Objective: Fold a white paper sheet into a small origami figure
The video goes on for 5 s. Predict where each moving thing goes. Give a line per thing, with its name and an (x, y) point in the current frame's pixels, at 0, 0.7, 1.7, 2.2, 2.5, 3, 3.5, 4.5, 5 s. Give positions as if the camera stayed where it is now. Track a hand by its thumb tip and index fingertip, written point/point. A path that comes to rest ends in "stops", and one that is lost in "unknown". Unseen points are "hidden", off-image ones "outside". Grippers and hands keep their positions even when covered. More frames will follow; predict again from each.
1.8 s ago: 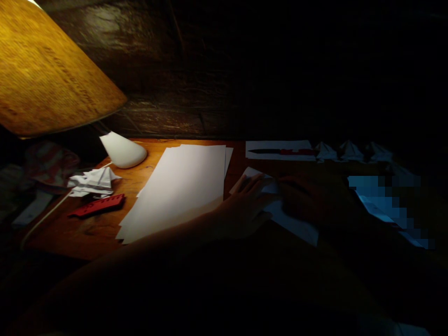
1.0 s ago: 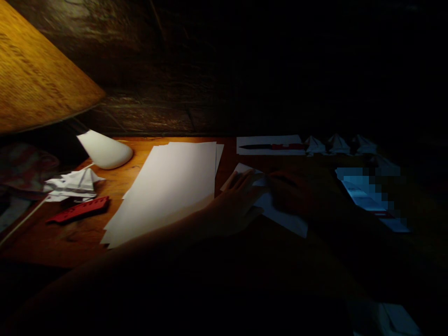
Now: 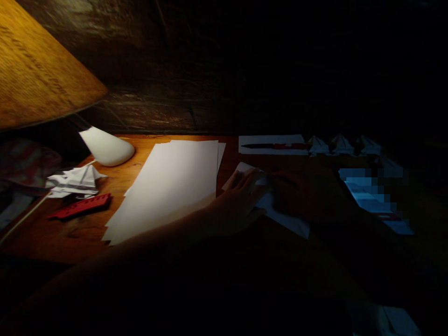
left hand: (261, 209)/(274, 190) (263, 210)/(274, 191) (262, 212)/(268, 191) (262, 212)/(268, 189) (261, 212)/(268, 184) (262, 212)/(265, 186) (262, 211)/(271, 184) (263, 211)/(271, 185) (263, 212)/(267, 183)
right hand: (275, 206)/(270, 177) (276, 208)/(270, 178) (275, 217)/(269, 175) (274, 218)/(266, 174) (272, 218)/(266, 176) (259, 222)/(263, 176) (262, 214)/(269, 176) (304, 226)/(305, 188) (308, 211)/(299, 185)

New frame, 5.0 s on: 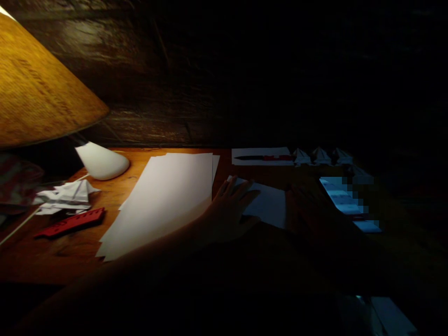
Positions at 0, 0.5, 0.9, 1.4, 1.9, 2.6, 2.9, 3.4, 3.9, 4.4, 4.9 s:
left hand: (256, 219)/(259, 192) (258, 212)/(256, 187) (253, 214)/(254, 188) (259, 216)/(257, 184) (258, 214)/(258, 185) (255, 216)/(258, 183) (255, 216)/(257, 183) (258, 215)/(259, 185) (256, 214)/(266, 191) (256, 214)/(264, 195) (254, 213)/(257, 191)
right hand: (296, 216)/(287, 193) (268, 204)/(277, 180) (250, 216)/(254, 182) (248, 228)/(255, 188) (249, 222)/(257, 186) (256, 214)/(271, 188) (261, 211)/(274, 187) (267, 208)/(274, 193) (273, 205)/(267, 187) (270, 206)/(262, 188) (270, 205)/(262, 188)

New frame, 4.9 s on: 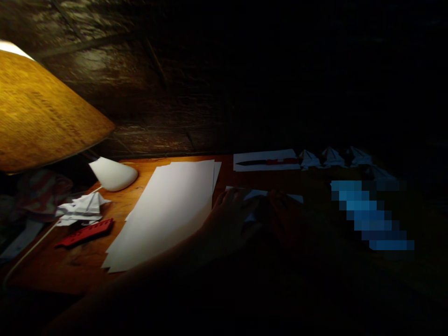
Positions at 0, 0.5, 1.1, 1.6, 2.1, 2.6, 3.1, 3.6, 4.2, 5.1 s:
left hand: (257, 223)/(261, 199) (257, 222)/(260, 197) (257, 223)/(261, 196) (257, 224)/(262, 197) (255, 226)/(267, 196) (257, 228)/(267, 196) (253, 225)/(266, 197) (253, 215)/(254, 197) (248, 209)/(241, 193) (231, 199)/(234, 188)
right hand: (274, 215)/(266, 196) (274, 215)/(269, 200) (274, 215)/(277, 199) (275, 214)/(277, 197) (260, 228)/(266, 195) (259, 228)/(264, 193) (259, 225)/(265, 194) (264, 214)/(276, 199) (283, 203)/(285, 189) (287, 203)/(291, 191)

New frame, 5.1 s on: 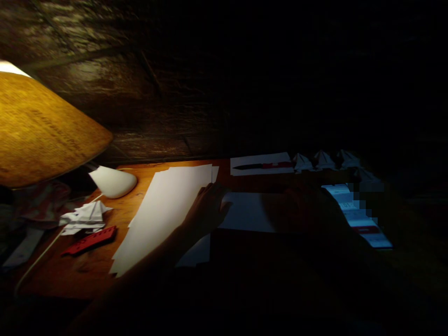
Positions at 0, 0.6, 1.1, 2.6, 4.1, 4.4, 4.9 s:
left hand: (229, 203)/(231, 192) (232, 196)/(230, 195) (228, 189)/(221, 198) (226, 188)/(220, 195) (230, 193)/(220, 199) stops
right hand: (282, 205)/(286, 194) (279, 195)/(274, 187) (277, 194)/(274, 200) (277, 192)/(274, 196) stops

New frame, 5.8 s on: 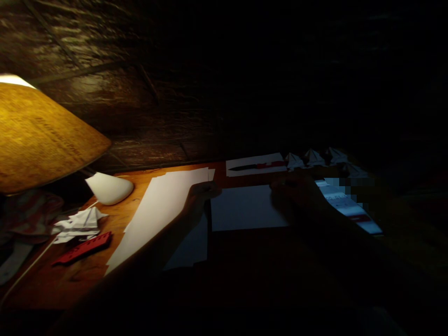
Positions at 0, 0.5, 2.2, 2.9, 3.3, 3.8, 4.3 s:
folded white paper sheet: (249, 206) (247, 198) (248, 200) (246, 196) (248, 198) (248, 202) (252, 201)
left hand: (222, 191)/(214, 197) (214, 185)/(210, 190) (212, 186)/(209, 191) (220, 186)/(214, 191) (223, 192)/(215, 199) stops
right hand: (274, 184)/(272, 187) (278, 176)/(281, 180) (278, 176)/(284, 182) (269, 184)/(271, 180) (271, 184)/(275, 178) (270, 185)/(273, 180) (277, 179)/(279, 176)

